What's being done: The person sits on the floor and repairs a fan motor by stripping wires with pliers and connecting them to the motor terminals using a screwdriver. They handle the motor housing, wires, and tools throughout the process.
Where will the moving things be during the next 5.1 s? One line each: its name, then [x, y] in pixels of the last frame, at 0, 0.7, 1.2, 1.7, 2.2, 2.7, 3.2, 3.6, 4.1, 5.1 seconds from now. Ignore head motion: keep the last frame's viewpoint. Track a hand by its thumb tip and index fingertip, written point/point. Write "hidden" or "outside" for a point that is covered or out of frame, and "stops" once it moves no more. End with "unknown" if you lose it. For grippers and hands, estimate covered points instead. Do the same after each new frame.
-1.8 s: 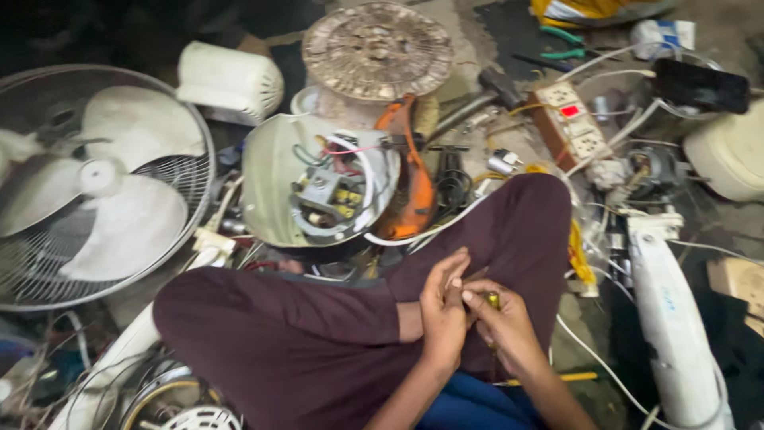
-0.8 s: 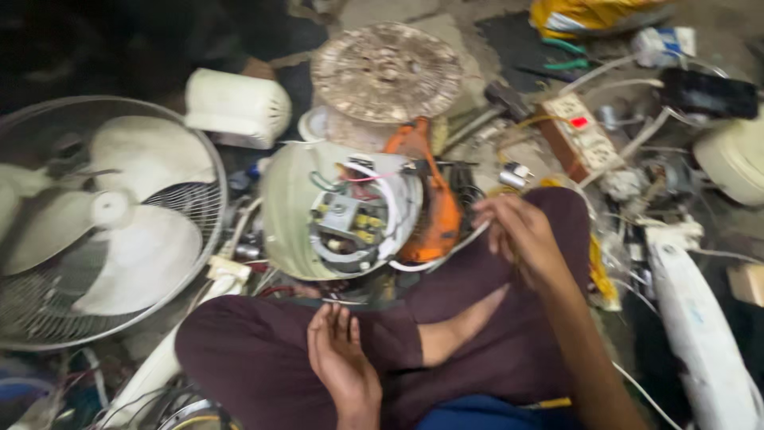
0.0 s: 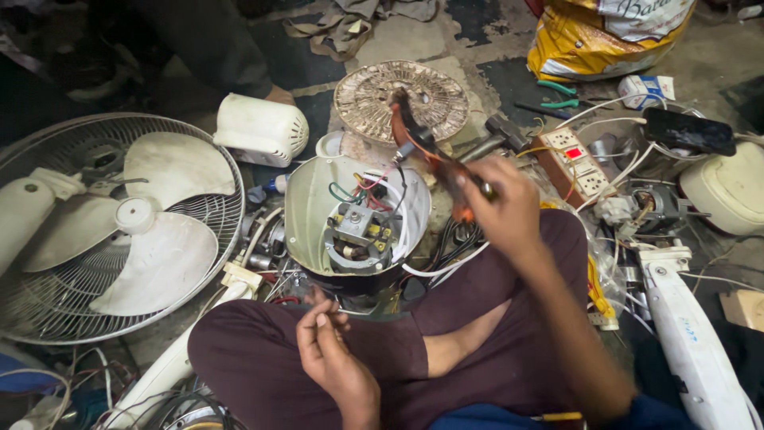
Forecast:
orange vented plastic base cover: [436, 155] [389, 141] [393, 133] [416, 141] [420, 143] [418, 147] [370, 141] [355, 138] [354, 145] [230, 177]
yellow screwdriver: [486, 189] [407, 84] [394, 79] [406, 82] [409, 85] [410, 87] hidden hidden hidden [393, 194]
white power cord with pink wire end: [402, 227] [402, 227] [402, 227] [402, 227] [402, 227] [402, 227] [402, 227] [402, 227] [402, 227] [415, 263]
left hand: [322, 318]/[327, 304] [316, 311]/[320, 298] [379, 208]/[351, 195] [352, 197]/[337, 171] [361, 165]/[355, 164] [362, 169]/[363, 169] [352, 171]/[353, 182] [347, 172]/[348, 176] [346, 167]/[346, 167] [236, 213]/[235, 184]
right hand: [464, 179]/[469, 168] [389, 104]/[386, 92] [378, 103]/[377, 83] [391, 104]/[391, 86] [392, 107]/[393, 88] [394, 111]/[396, 92] [381, 141]/[391, 133] [375, 152]/[387, 151] [368, 150]/[375, 143] [356, 200]/[350, 187]

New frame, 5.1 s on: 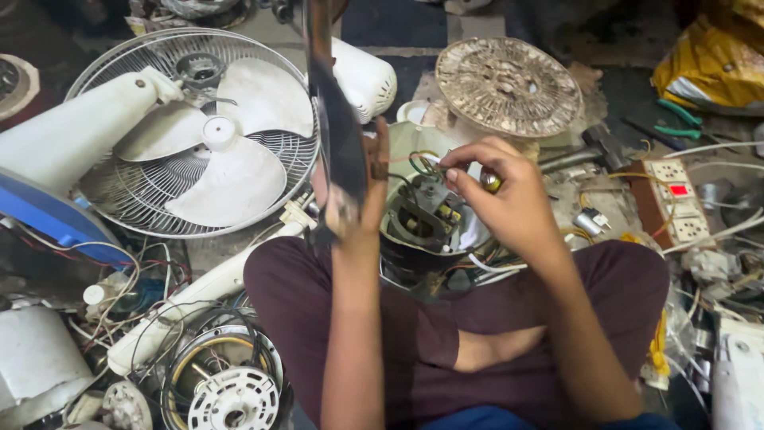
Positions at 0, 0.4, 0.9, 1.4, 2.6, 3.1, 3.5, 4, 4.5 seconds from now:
orange vented plastic base cover: [334, 119] [297, 188] [406, 227] [346, 259] [333, 244] [344, 230] [342, 225] [344, 223] [345, 219]
yellow screwdriver: [491, 182] [420, 198] [437, 196] [452, 194] [445, 202] [441, 195] [439, 189] [436, 183] [445, 195]
white power cord with pink wire end: [475, 257] [456, 241] [434, 222] [413, 205] [444, 171] [470, 171] [469, 170] [455, 175] [443, 209]
left hand: [328, 156]/[336, 127] [297, 152]/[313, 136] [308, 141]/[326, 124] [327, 151]/[354, 152] [285, 174]/[338, 202] [287, 172]/[341, 199] stops
right hand: [451, 177]/[448, 162] [393, 198]/[381, 172] [413, 213]/[415, 193] [410, 200]/[409, 187] [409, 212]/[407, 193] [411, 211]/[406, 198] [407, 206]/[401, 190] [413, 201]/[415, 213] [411, 210]/[412, 181]

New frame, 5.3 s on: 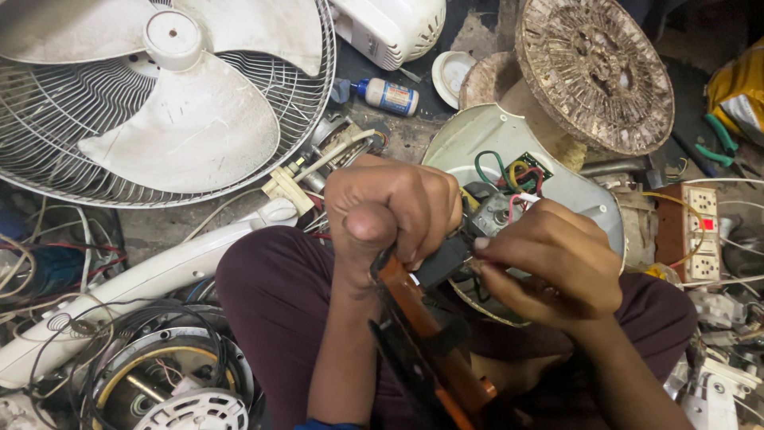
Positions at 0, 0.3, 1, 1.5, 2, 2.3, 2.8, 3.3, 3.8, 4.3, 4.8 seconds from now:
orange vented plastic base cover: [427, 346] [466, 362] [534, 385] [515, 385] [511, 391] [528, 377] [505, 387] [518, 378] [522, 394] [514, 392] [507, 393]
yellow screwdriver: hidden hidden [557, 219] [560, 237] [562, 256] [576, 263] [617, 187] [608, 226] [599, 261] [589, 261] [579, 262]
white power cord with pink wire end: [525, 201] [532, 198] [523, 271] [541, 211] [522, 263] [518, 257] [543, 208] [531, 237] [519, 264] [535, 202] [539, 258]
left hand: [347, 232]/[403, 249] [370, 264]/[406, 262] outside/[477, 317] [448, 376]/[449, 297] [454, 375]/[444, 294] [474, 385]/[451, 294] [412, 361]/[426, 289] [413, 414]/[434, 309] [440, 399]/[450, 306] [431, 374]/[439, 295] [427, 390]/[436, 304]
right hand: [474, 257]/[496, 243] [479, 255]/[487, 245] [513, 247]/[503, 252] [514, 286]/[509, 261] [515, 294]/[506, 275] [505, 275]/[511, 255] [510, 277]/[498, 257] [499, 262]/[494, 243] [524, 287]/[529, 235] [509, 278]/[520, 253] [510, 270]/[502, 259]

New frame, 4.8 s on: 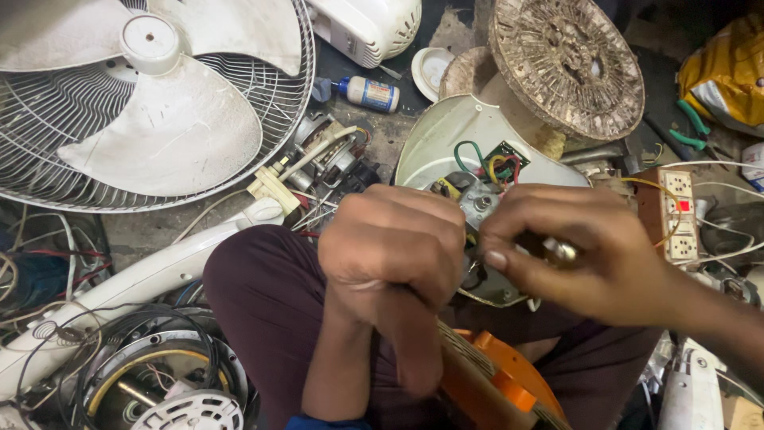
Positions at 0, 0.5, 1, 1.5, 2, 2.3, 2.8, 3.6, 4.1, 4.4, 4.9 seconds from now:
orange vented plastic base cover: [495, 382] [496, 394] [489, 382] [473, 382] [303, 366] [211, 376] [372, 382] [348, 369] stops
yellow screwdriver: [561, 252] [525, 217] [560, 227] [560, 273] [686, 214] [723, 219] [643, 276] [460, 346] [592, 300] [589, 305] [600, 290]
white motor housing with motor: [487, 191] [487, 191] [487, 191] [487, 191] [487, 191] [487, 191] [487, 191] [475, 214] [472, 213] [495, 208] [479, 209]
white power cord with pink wire end: [523, 250] [533, 293] [502, 253] [511, 202] [557, 231] [551, 223] [549, 223] [421, 281] [438, 282] [466, 280] [451, 263]
left hand: [415, 383]/[424, 299] [429, 402]/[434, 305] [401, 371]/[421, 292] [412, 396]/[428, 296] [76, 326]/[256, 291] [192, 341]/[311, 327] [273, 308]/[318, 324] [450, 225]/[434, 195] [439, 197]/[429, 191] [463, 198]/[465, 185] [452, 179]/[454, 163]
right hand: [496, 263]/[488, 253] [488, 268]/[482, 257] [503, 278]/[485, 254] [508, 286]/[512, 276] [612, 210]/[606, 199] [680, 186]/[669, 182] [611, 242]/[598, 225] [435, 318]/[436, 282] [565, 275]/[560, 266] [645, 285]/[612, 290] [658, 289]/[624, 293]

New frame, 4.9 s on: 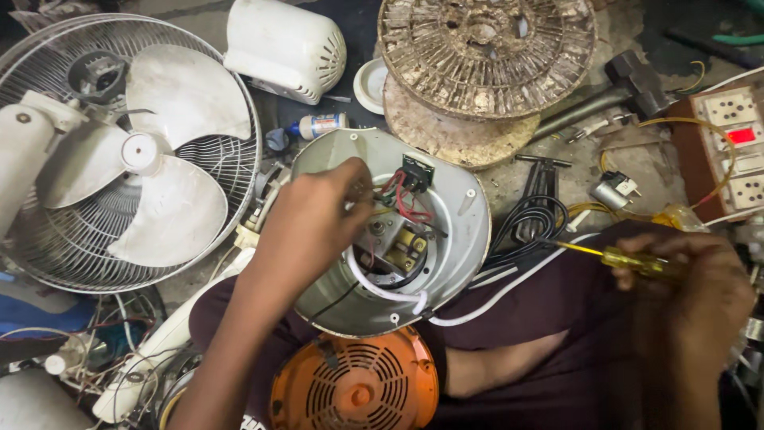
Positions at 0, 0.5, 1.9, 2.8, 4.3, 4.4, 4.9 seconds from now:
yellow screwdriver: [627, 260] [527, 216] [449, 193] [448, 193] [454, 194] [453, 195] [578, 153]
white motor housing with motor: [392, 233] [382, 231] [377, 231] [372, 228] [372, 226] [373, 228] [375, 221]
white power cord with pink wire end: [382, 293] [376, 297] [373, 315] [373, 317] [369, 314] [370, 323] [370, 340]
left hand: [365, 205]/[365, 187] [364, 207]/[356, 200] [350, 230]/[362, 219] [366, 218]/[366, 228] [299, 210]/[318, 241] [298, 224]/[318, 257] [300, 277]/[316, 316]
right hand: [711, 248]/[667, 257] [521, 222]/[556, 190] [448, 203]/[450, 178] [451, 203]/[450, 182] [448, 202]/[453, 185] [448, 202]/[454, 185] [618, 150]/[633, 136]

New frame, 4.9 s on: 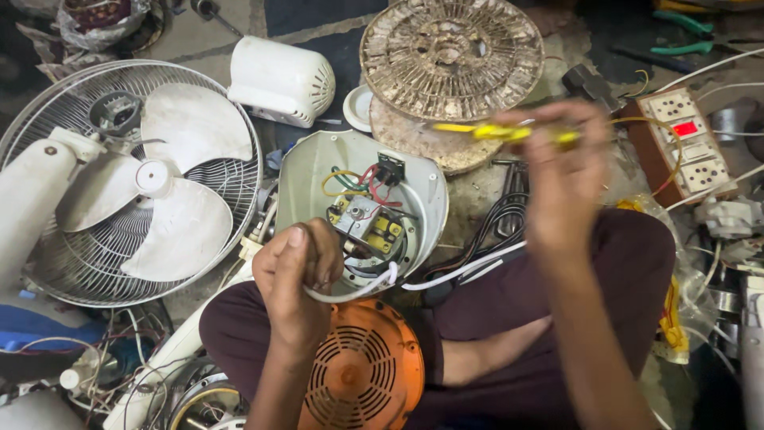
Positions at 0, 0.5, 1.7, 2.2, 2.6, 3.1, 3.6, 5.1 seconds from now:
yellow screwdriver: [507, 133] [425, 170] [465, 207] [441, 208] hidden hidden hidden hidden
white power cord with pink wire end: [352, 294] [354, 294] [352, 309] [350, 301] [356, 288] [350, 297] [292, 296] [371, 309]
left hand: [292, 234]/[307, 277] [286, 236]/[315, 282] [340, 245]/[334, 238] [320, 245]/[325, 246] [324, 219]/[313, 224] [272, 204]/[266, 206] [206, 240]/[221, 227] [329, 323]/[345, 301]
right hand: [535, 126]/[544, 115] [401, 183]/[389, 186] [379, 193]/[380, 189] [378, 212]/[363, 190] [362, 212]/[361, 205] [386, 188]/[377, 179] [325, 301]/[327, 285] [378, 338]/[357, 319]

